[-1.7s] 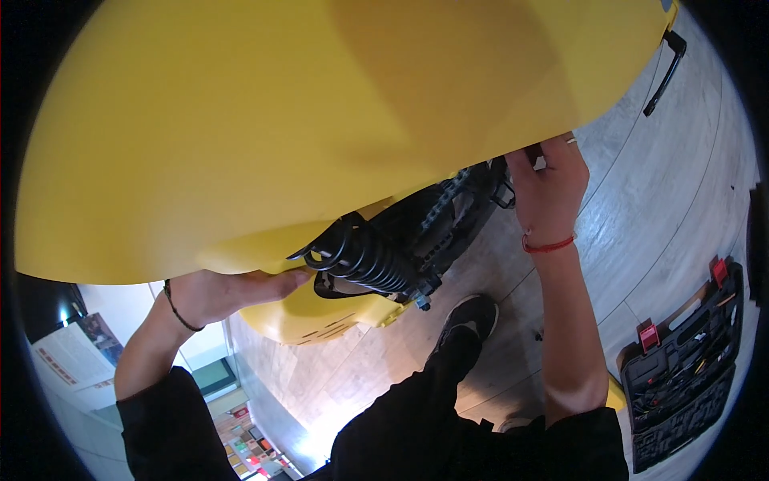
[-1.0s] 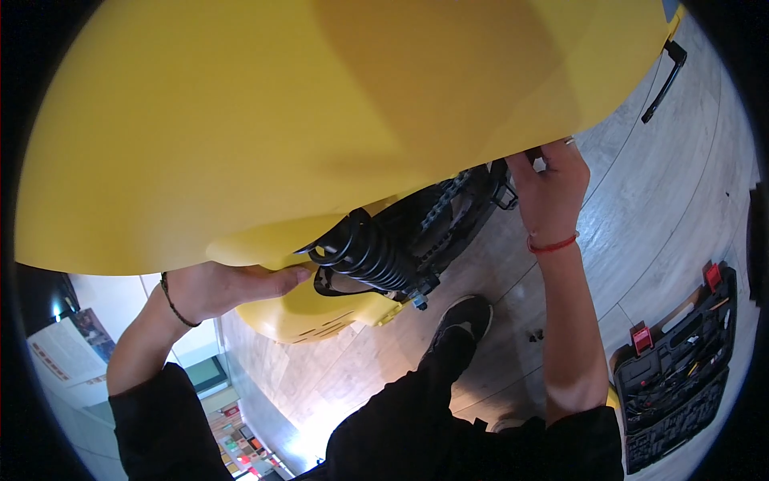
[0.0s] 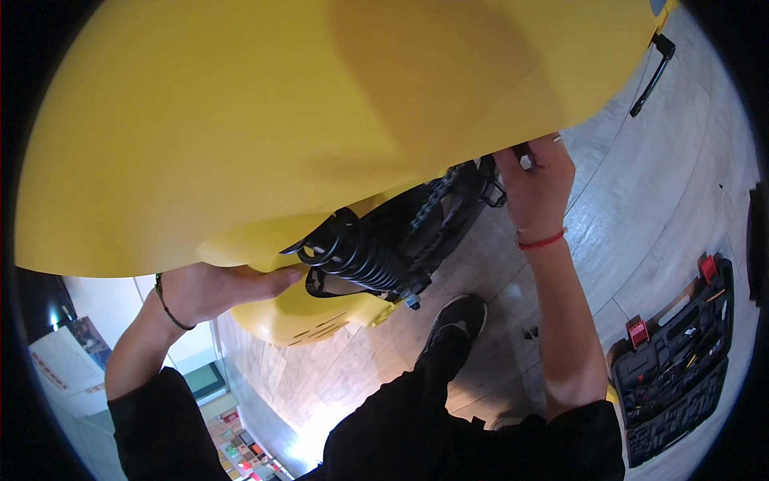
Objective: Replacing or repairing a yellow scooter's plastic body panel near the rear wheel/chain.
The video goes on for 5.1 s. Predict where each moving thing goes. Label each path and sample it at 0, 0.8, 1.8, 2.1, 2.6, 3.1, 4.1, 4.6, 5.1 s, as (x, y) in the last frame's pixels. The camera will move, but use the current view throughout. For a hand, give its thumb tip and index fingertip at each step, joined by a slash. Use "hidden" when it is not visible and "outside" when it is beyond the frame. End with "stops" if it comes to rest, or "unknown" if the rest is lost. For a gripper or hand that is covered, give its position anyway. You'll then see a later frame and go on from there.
small black screwdriver: (523, 154) (525, 151) (523, 155) (521, 156) (517, 155) (505, 147) (522, 150) (513, 153) (511, 152)
left hand: (283, 285)/(283, 218) (281, 291)/(278, 215) (285, 295)/(267, 211) (285, 291)/(270, 213) (286, 289)/(270, 214) (282, 283)/(257, 208) (270, 275)/(254, 208) stops
right hand: (497, 139)/(506, 123) (497, 138)/(503, 121) (497, 138)/(505, 121) (496, 139)/(504, 122) (497, 138)/(503, 121) (494, 135)/(500, 113) (514, 146)/(520, 140) (501, 151)/(513, 147) (501, 151)/(510, 146)

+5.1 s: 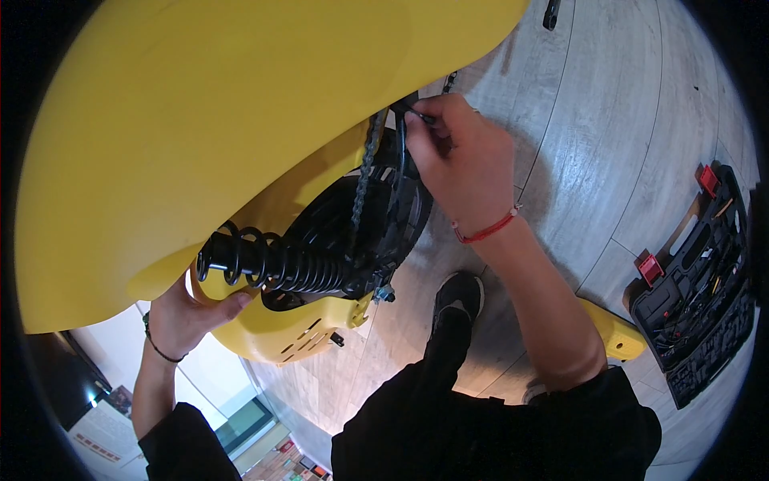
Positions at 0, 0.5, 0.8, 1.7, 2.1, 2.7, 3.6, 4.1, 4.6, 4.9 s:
small black screwdriver: (427, 118) (418, 112) (419, 102) (417, 108) (413, 101) (418, 103) (423, 102) (415, 105) (421, 101) (414, 105)
right hand: (415, 120)/(424, 112) (412, 119)/(419, 110) (414, 111)/(429, 112) (413, 114)/(431, 119) (411, 110)/(428, 111) (408, 108)/(424, 109) (410, 107)/(425, 107) (405, 111)/(423, 108) (408, 105)/(421, 105) (404, 115)/(410, 103)

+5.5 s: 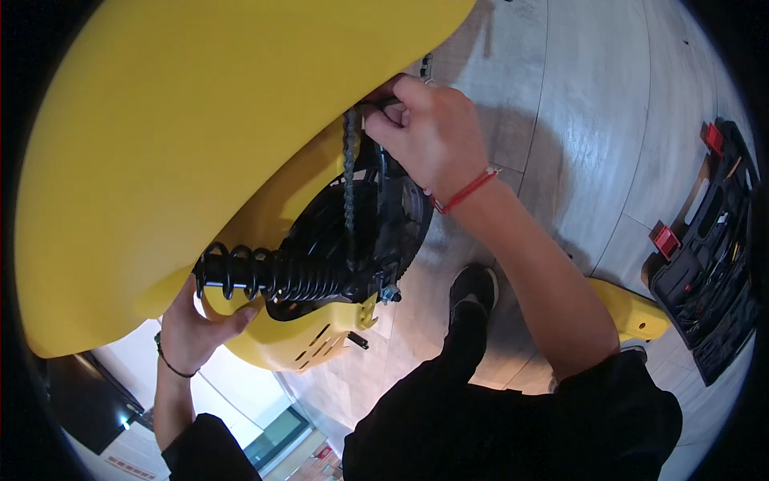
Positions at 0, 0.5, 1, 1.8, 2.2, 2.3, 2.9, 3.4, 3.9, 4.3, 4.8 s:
small black screwdriver: (387, 103) (391, 113) (355, 114) (372, 118) (372, 114) (369, 115) (375, 113) (374, 116) (372, 113) (367, 114) hidden
left hand: (248, 316)/(219, 264) (239, 321)/(206, 267) (238, 329)/(209, 283) (248, 330)/(218, 278) (249, 323)/(218, 280) (249, 322)/(217, 280) (246, 323)/(214, 279) (246, 325)/(213, 279) (246, 324)/(214, 278) (247, 322)/(215, 277) (245, 331)/(212, 269)
right hand: (375, 116)/(388, 110) (382, 120)/(388, 108) (367, 129)/(375, 127) (372, 128)/(383, 125) (371, 128)/(382, 123) (370, 127)/(382, 123) (369, 126)/(380, 119) (373, 127)/(375, 112) (369, 122)/(373, 110) (369, 125)/(376, 118) (371, 127)/(371, 117)

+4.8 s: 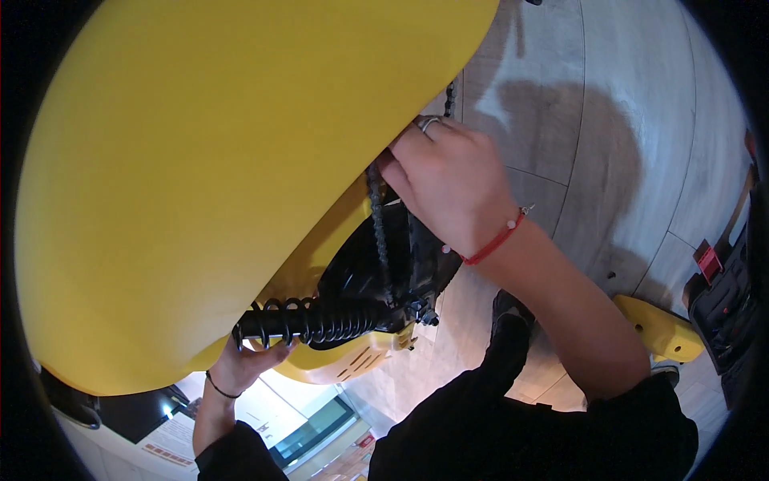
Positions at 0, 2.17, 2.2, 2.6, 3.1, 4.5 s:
left hand: (288, 351)/(255, 296) (305, 352)/(280, 297) (306, 353)/(281, 298) (302, 355)/(277, 301) stops
right hand: (397, 161)/(396, 149) (409, 143)/(411, 132) (409, 143)/(411, 132) (403, 146)/(408, 134) (408, 148)/(417, 137) (400, 148)/(407, 133)

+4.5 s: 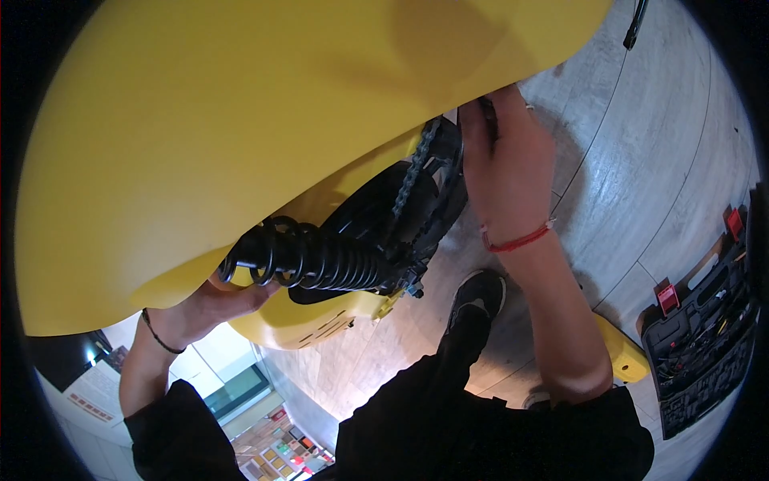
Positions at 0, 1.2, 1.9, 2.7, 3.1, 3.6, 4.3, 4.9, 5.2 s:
small black screwdriver: (488, 113) (485, 103) (482, 101) (460, 97) (462, 94) (452, 94) (459, 91) (474, 104) (460, 102)
left hand: (271, 312)/(249, 232) (273, 301)/(244, 224) (272, 297)/(244, 221) (257, 289)/(232, 220) (263, 290)/(232, 217) (258, 285)/(225, 215) (259, 282)/(226, 217) (241, 286)/(223, 229) (231, 286)/(214, 233)
right hand: (465, 101)/(474, 92) (472, 99)/(487, 87) (468, 95)/(482, 89) (457, 110)/(467, 86) (459, 107)/(467, 92) (451, 105)/(459, 97) (452, 101)/(457, 93) (468, 105)/(464, 99) (456, 108)/(456, 110)

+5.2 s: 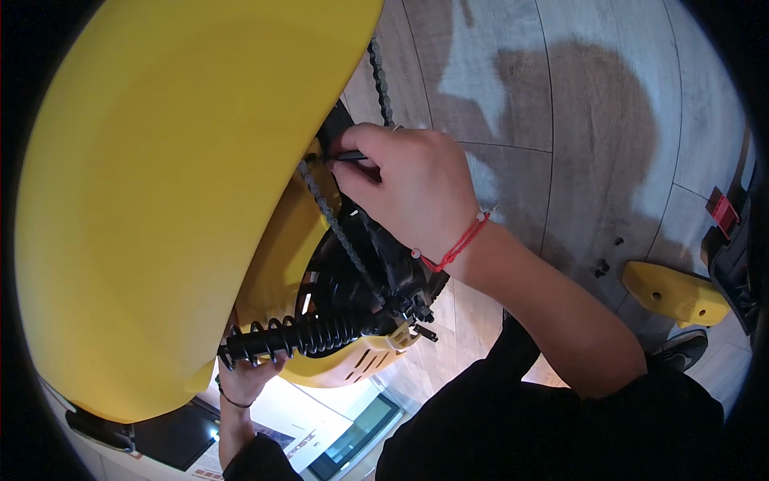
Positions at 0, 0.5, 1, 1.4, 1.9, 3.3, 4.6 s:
small black screwdriver: (348, 156) (340, 157) (344, 156) (341, 156) (343, 157) (337, 162) (368, 147)
left hand: (282, 356)/(256, 324) (289, 358)/(260, 326) (293, 358)/(255, 324) (292, 358)/(254, 325) (294, 360)/(256, 325) (296, 357)/(257, 318) (308, 367)/(269, 319)
right hand: (344, 167)/(352, 164) (343, 168)/(353, 163) (343, 166)/(351, 159) (345, 168)/(356, 159) (346, 171)/(356, 162) (354, 168)/(354, 153) (353, 151)/(341, 121)

